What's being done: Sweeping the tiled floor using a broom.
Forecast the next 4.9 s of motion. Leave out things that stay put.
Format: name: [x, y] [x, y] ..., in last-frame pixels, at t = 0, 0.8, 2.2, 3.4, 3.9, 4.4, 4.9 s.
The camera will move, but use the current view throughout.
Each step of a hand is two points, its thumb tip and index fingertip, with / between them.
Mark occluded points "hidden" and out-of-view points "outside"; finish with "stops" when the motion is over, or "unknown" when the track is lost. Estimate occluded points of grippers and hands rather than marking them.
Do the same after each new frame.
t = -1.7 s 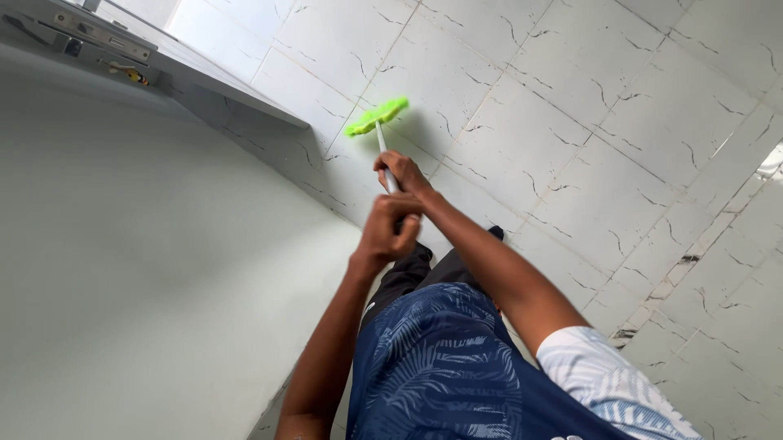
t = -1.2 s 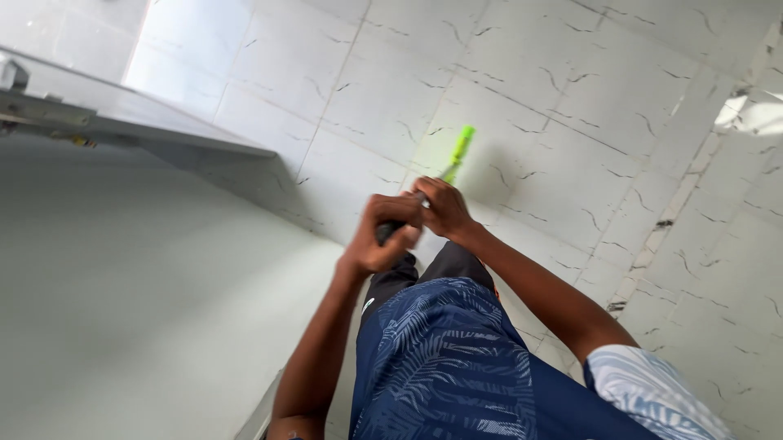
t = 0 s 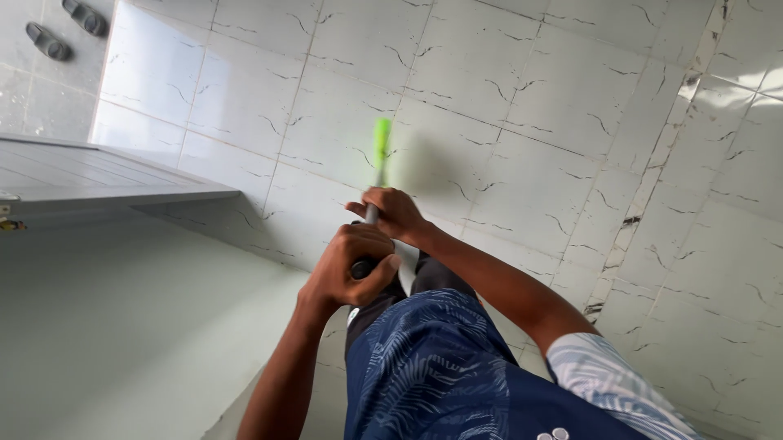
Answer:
green broom with grey handle: [380, 165] [366, 137] [327, 110] [506, 35] [412, 16] outside outside
left hand: [391, 265]/[376, 271] [360, 204]/[354, 215] [285, 156]/[283, 154] [432, 87]/[432, 87] [425, 10]/[426, 5] outside/[452, 6] [483, 34]/[477, 32]
right hand: [351, 207]/[375, 212] [351, 177]/[358, 179] [306, 146]/[320, 152] [442, 95]/[456, 99] [379, 83]/[385, 86] [373, 59]/[387, 69] [480, 57]/[494, 55]

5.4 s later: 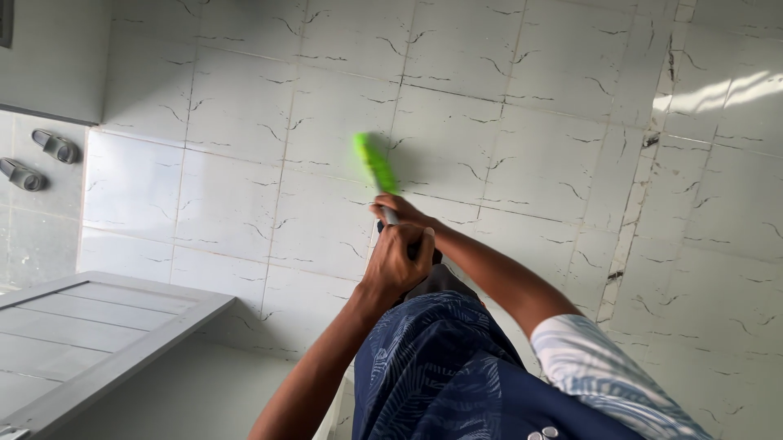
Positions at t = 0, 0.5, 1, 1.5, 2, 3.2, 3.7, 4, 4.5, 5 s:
green broom with grey handle: [377, 175] [366, 156] [499, 113] [362, 123] [365, 128] [421, 71] [583, 20] outside [483, 10] outside
left hand: [430, 234]/[424, 252] [401, 191]/[403, 201] [422, 179]/[418, 175] [422, 163]/[416, 181] [445, 168]/[440, 178] [565, 64]/[532, 94] [593, 20]/[560, 76] [588, 31]/[574, 75] [561, 4]/[556, 22] outside
right hand: [369, 210]/[382, 214] [351, 192]/[360, 187] [434, 166]/[447, 169] [356, 167]/[371, 168] [365, 169]/[379, 168] [426, 123]/[430, 110] [497, 90]/[515, 99] [536, 78]/[553, 85] [455, 81]/[459, 68] [469, 19]/[474, 24]

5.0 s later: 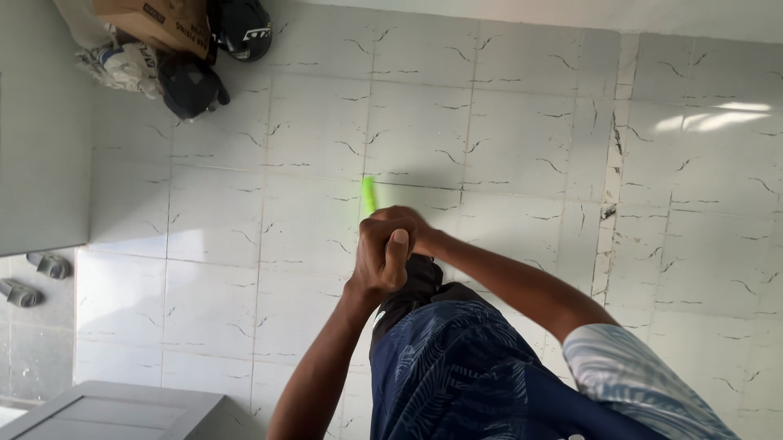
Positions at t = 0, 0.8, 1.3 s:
green broom with grey handle: [369, 200] [409, 151] [318, 179]
left hand: [407, 226]/[397, 251] [407, 192]/[412, 188] [397, 155]/[401, 164]
right hand: [372, 236]/[379, 236] [395, 195]/[395, 192] [363, 190]/[351, 186]

